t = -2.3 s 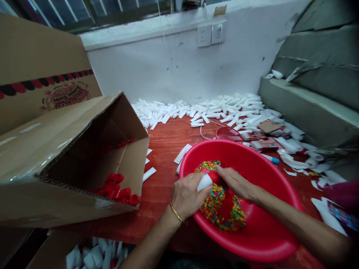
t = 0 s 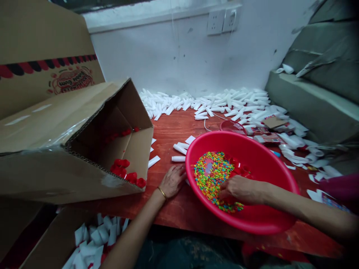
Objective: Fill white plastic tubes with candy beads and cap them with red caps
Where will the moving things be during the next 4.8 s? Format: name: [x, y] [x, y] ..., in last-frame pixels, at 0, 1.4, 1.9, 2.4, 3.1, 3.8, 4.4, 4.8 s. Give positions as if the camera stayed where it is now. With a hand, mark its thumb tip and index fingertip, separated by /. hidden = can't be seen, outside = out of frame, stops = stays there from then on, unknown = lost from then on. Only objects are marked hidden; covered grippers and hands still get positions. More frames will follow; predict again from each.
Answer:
white plastic tube: hidden [175, 184] [206, 173] [208, 173] [204, 180] hidden hidden hidden
red cap: hidden [211, 176] [219, 169] [219, 170] [214, 175] hidden hidden hidden
left hand: [183, 181]/[190, 175] [176, 188]/[175, 178] [207, 178]/[209, 167] [214, 180]/[213, 168] [204, 186]/[204, 171] [128, 238]/[132, 229] [177, 160]/[181, 159] [176, 158]/[173, 158]

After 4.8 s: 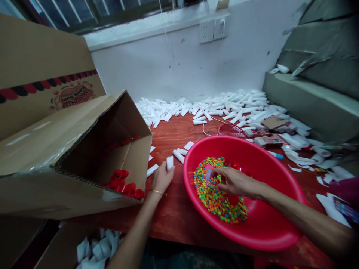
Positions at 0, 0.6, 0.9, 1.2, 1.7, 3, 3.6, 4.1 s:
white plastic tube: [170, 163] [193, 167] [194, 167] [193, 166] [197, 167] [207, 173] [132, 246] hidden
red cap: [220, 179] [223, 172] [222, 174] [217, 171] [215, 174] [223, 175] [151, 248] hidden
left hand: [174, 166]/[171, 166] [196, 165]/[196, 169] [196, 164]/[195, 167] [196, 162]/[195, 166] [200, 164]/[198, 166] [212, 173]/[209, 170] [141, 237]/[141, 243] [157, 236]/[158, 237]
right hand: [218, 185]/[214, 181] [215, 181]/[213, 175] [216, 184]/[213, 177] [217, 178]/[214, 172] [212, 178]/[208, 172] [215, 165]/[224, 181] [227, 183]/[227, 182] [236, 197]/[228, 194]

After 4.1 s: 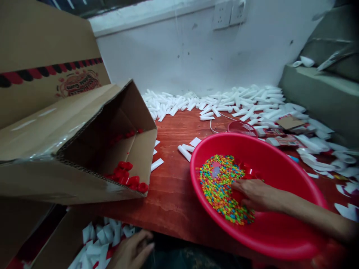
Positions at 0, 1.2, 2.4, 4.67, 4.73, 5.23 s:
white plastic tube: [184, 152] [201, 166] [221, 181] hidden hidden hidden
red cap: [238, 194] [231, 180] [233, 178] hidden hidden hidden
white plastic tube: [157, 164] [157, 164] [157, 164] [157, 164] [157, 164] [171, 172]
red cap: hidden hidden hidden [230, 190] [229, 186] [223, 188]
left hand: [160, 232]/[161, 233] [203, 169]/[205, 161] [217, 185]/[221, 180] unknown
right hand: [244, 199]/[236, 195] [227, 189]/[221, 180] [233, 185]/[225, 175] [237, 188]/[232, 188] [235, 186]/[230, 185] [225, 197]/[220, 194]

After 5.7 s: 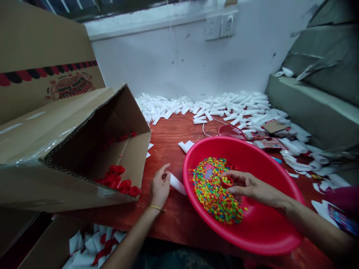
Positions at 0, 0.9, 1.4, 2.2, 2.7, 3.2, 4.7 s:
white plastic tube: [177, 184] [191, 208] [175, 210] [207, 186] [211, 184] [213, 184] hidden
left hand: [168, 173]/[168, 164] [177, 209]/[186, 201] [176, 218]/[171, 211] [207, 193]/[209, 179] [215, 190]/[216, 178] [219, 189]/[220, 177] [172, 167]/[180, 159]
right hand: [228, 190]/[220, 181] [220, 189]/[215, 180] unknown

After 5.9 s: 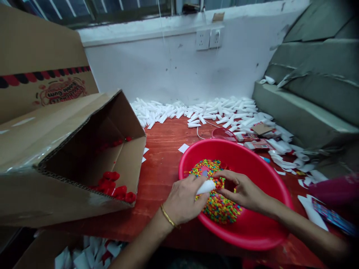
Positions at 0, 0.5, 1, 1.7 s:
white plastic tube: [205, 188] [206, 190] [207, 198] [210, 196]
red cap: [219, 183] [220, 185] [219, 196] [221, 195]
left hand: [207, 195]/[209, 181] [208, 196]/[210, 182] [209, 202]/[209, 197] [208, 198]/[208, 196]
right hand: [218, 189]/[212, 179] [223, 190]/[211, 177] [215, 199]/[217, 201] [215, 179]/[229, 207]

